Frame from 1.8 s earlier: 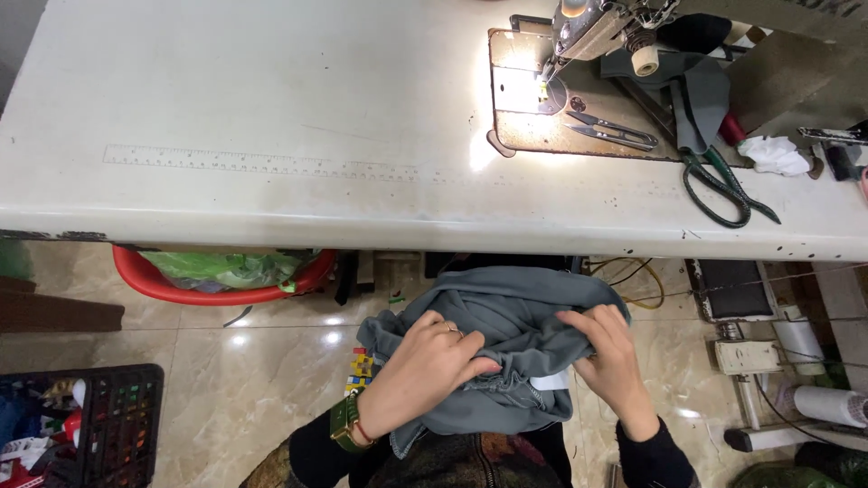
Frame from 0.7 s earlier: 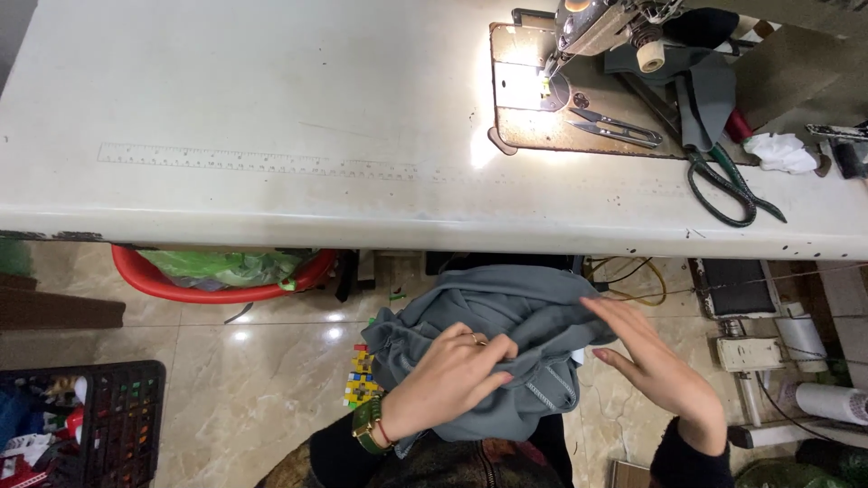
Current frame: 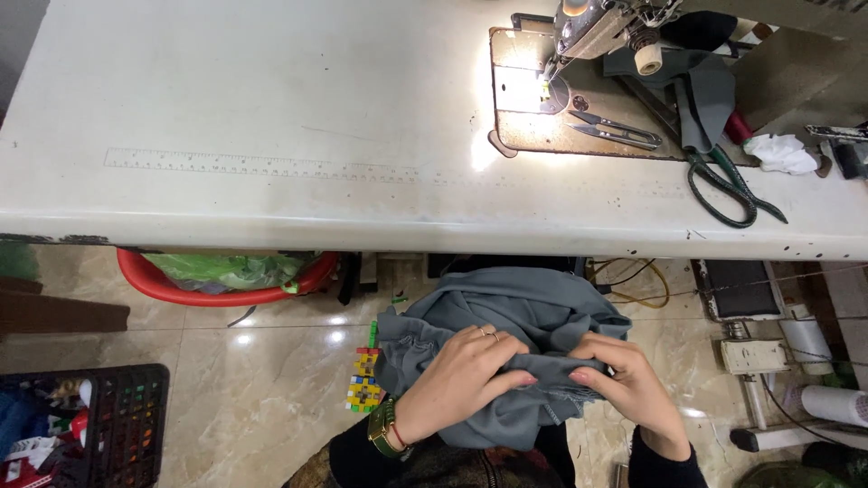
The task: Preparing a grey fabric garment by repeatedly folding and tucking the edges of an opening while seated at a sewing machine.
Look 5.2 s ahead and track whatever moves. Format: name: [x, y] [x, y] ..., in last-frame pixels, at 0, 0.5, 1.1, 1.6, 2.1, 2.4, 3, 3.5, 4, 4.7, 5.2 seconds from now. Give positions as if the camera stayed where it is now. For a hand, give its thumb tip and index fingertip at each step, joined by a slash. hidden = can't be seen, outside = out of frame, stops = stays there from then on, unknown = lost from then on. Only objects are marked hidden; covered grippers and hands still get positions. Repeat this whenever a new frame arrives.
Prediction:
left hand: [532, 377]/[523, 355] [532, 376]/[515, 366] [519, 365]/[510, 360] [512, 363]/[502, 360] [482, 357]/[487, 348] [482, 358]/[493, 343] [509, 384]/[504, 369] [481, 381]/[489, 366] [512, 387]/[495, 380] [508, 395]/[496, 395] [488, 394]/[475, 374]
right hand: [570, 369]/[565, 374] [554, 387]/[546, 376] [559, 376]/[555, 371] [561, 370]/[551, 364] [555, 359]/[546, 345] [537, 361]/[524, 345] [565, 389]/[552, 394] [606, 408]/[606, 390] [544, 371]/[553, 357] [519, 377]/[522, 373] [555, 352]/[558, 352]

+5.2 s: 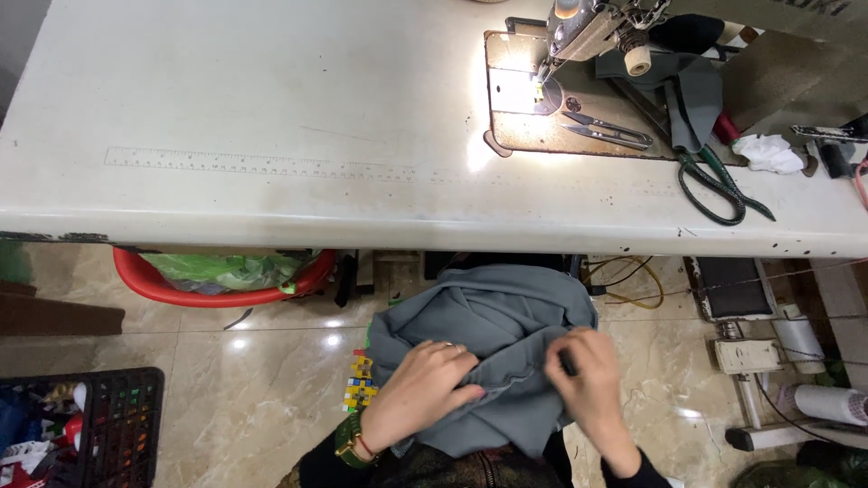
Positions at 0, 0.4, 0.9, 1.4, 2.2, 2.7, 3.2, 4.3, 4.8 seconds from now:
grey fabric garment: [488, 352] [488, 351] [493, 350] [494, 354] [498, 355] [495, 355] [530, 389] [494, 363] [500, 364]
left hand: [485, 392]/[471, 372] [511, 376]/[503, 359] [520, 364]/[506, 361] [505, 375]/[505, 366] [504, 389]/[505, 382] [524, 428]/[498, 383] [508, 454]/[485, 455] [550, 409]/[553, 393] [545, 390]/[540, 377]
right hand: [550, 350]/[553, 350] [517, 388]/[512, 359] [534, 380]/[524, 349] [541, 397]/[534, 356] [521, 403]/[522, 398] [530, 416]/[549, 404] [734, 463]/[733, 480] [570, 418]/[577, 409] [579, 394]/[594, 388]

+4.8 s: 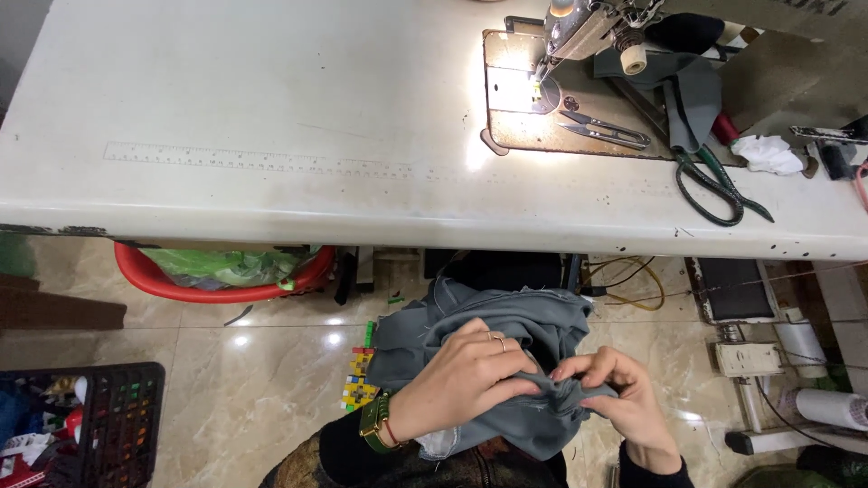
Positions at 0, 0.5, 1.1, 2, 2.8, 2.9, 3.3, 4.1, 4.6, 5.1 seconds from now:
left hand: [538, 390]/[533, 377] [557, 417]/[524, 377] [537, 389]/[527, 375] [532, 366]/[508, 372] [537, 360]/[501, 369] [537, 359]/[499, 368] [539, 360]/[500, 368] [528, 368]/[499, 384] [517, 360]/[493, 379] [522, 364]/[514, 342]
right hand: [573, 394]/[588, 388] [566, 396]/[569, 382] [558, 396]/[562, 384] [556, 366]/[565, 359] [561, 364]/[558, 368] [562, 363]/[557, 367] [561, 362]/[560, 374] [575, 335]/[576, 342] [585, 327]/[587, 337] [542, 351]/[551, 357]

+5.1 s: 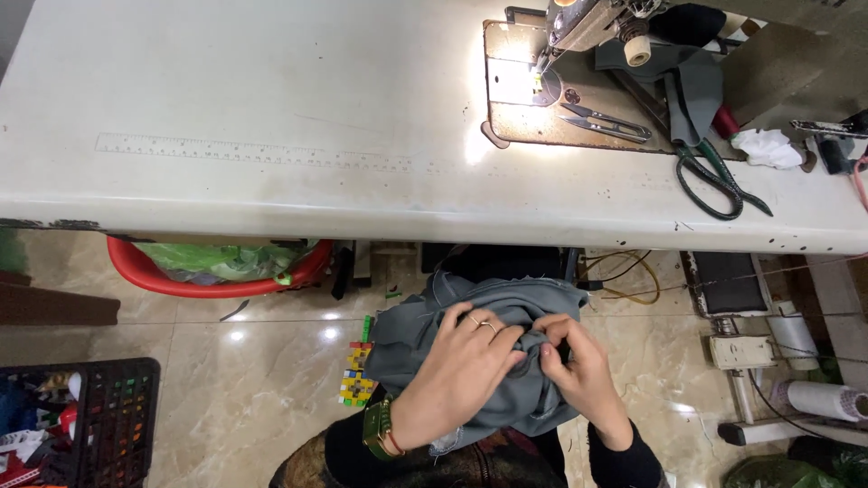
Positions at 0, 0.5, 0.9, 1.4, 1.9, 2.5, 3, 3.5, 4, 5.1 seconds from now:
left hand: [525, 357]/[516, 335] [515, 352]/[501, 364] [495, 344]/[471, 347] [505, 347]/[484, 358] [507, 363]/[493, 366] [516, 371]/[491, 387] [521, 366]/[513, 368] [499, 353]/[494, 362] [516, 365]/[487, 372] [513, 366]/[513, 343]
right hand: [544, 344]/[552, 350] [542, 356]/[548, 362] [552, 347]/[543, 347] [559, 309]/[569, 308] [529, 344]/[528, 340] [604, 315]/[607, 316] [537, 361]/[528, 344] [574, 337]/[574, 344] [522, 365]/[521, 352] [546, 371]/[549, 382]

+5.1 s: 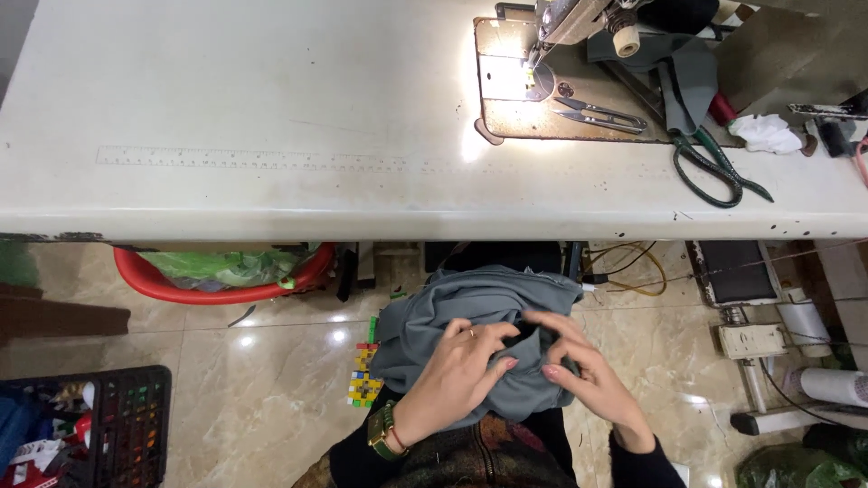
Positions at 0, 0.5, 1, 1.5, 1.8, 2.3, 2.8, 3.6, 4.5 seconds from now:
grey fabric garment: [480, 339] [482, 337] [506, 348] [670, 368] [604, 378] [562, 344] [546, 339] [536, 332] [510, 323]
left hand: [513, 362]/[512, 339] [510, 352]/[503, 363] [552, 378]/[548, 374] [825, 478]/[845, 454] [650, 369]/[648, 366] [584, 337]/[580, 331] [572, 330]/[564, 338] [561, 336]/[558, 336] [545, 359]/[551, 347]
right hand: [546, 366]/[550, 376] [521, 367]/[523, 363] [633, 358]/[631, 368] unknown

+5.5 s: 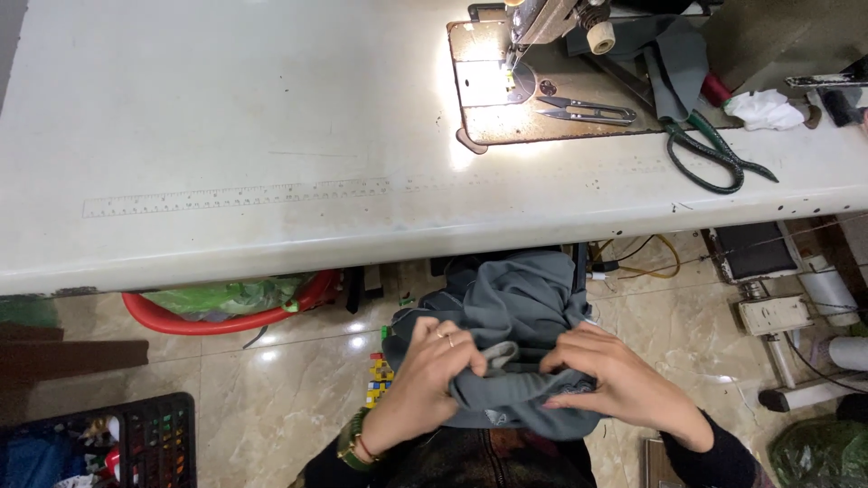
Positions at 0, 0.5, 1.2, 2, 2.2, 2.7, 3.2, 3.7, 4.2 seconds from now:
left hand: [494, 385]/[485, 382] [523, 376]/[499, 382] [517, 385]/[507, 383] [547, 392]/[509, 349] [539, 377]/[518, 379] [543, 380]/[540, 380] [540, 375]/[548, 369] [546, 381]/[549, 357] [529, 344]/[524, 293]
right hand: [541, 409]/[541, 381] [513, 392]/[527, 367] [554, 364]/[563, 364] [565, 363]/[569, 367] [557, 366]/[560, 366] [558, 369]/[553, 371] [557, 373]/[556, 377] [590, 335]/[589, 336] [586, 296]/[589, 301]

